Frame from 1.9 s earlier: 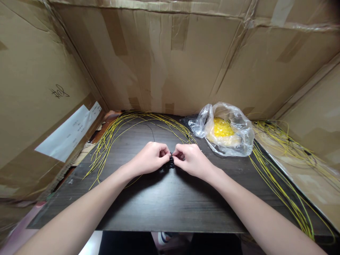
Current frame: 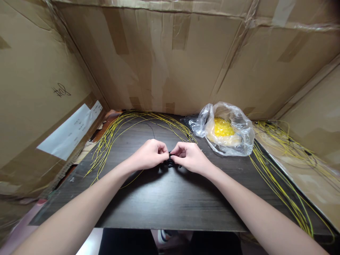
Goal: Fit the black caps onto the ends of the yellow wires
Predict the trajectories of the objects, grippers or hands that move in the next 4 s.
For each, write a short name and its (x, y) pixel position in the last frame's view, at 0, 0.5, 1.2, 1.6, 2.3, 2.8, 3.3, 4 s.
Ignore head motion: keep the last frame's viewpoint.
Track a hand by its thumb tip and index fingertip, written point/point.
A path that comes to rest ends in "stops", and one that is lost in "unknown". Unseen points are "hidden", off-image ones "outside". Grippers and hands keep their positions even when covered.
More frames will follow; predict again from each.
small black cap: (170, 154) (172, 152) (171, 151) (171, 151) (171, 151) (172, 150) (171, 148) (168, 146)
left hand: (166, 157)/(166, 160) (171, 152)/(168, 157) (170, 150)/(168, 155) (171, 151)/(169, 155) (172, 151)/(169, 157) (171, 152)/(168, 157) (172, 148)/(171, 155) (169, 145)/(166, 151)
right hand: (173, 159)/(172, 157) (173, 156)/(174, 155) (173, 155)/(174, 154) (172, 155)/(174, 155) (172, 155)/(174, 153) (172, 154)/(173, 153) (170, 152)/(170, 150) (173, 148)/(174, 150)

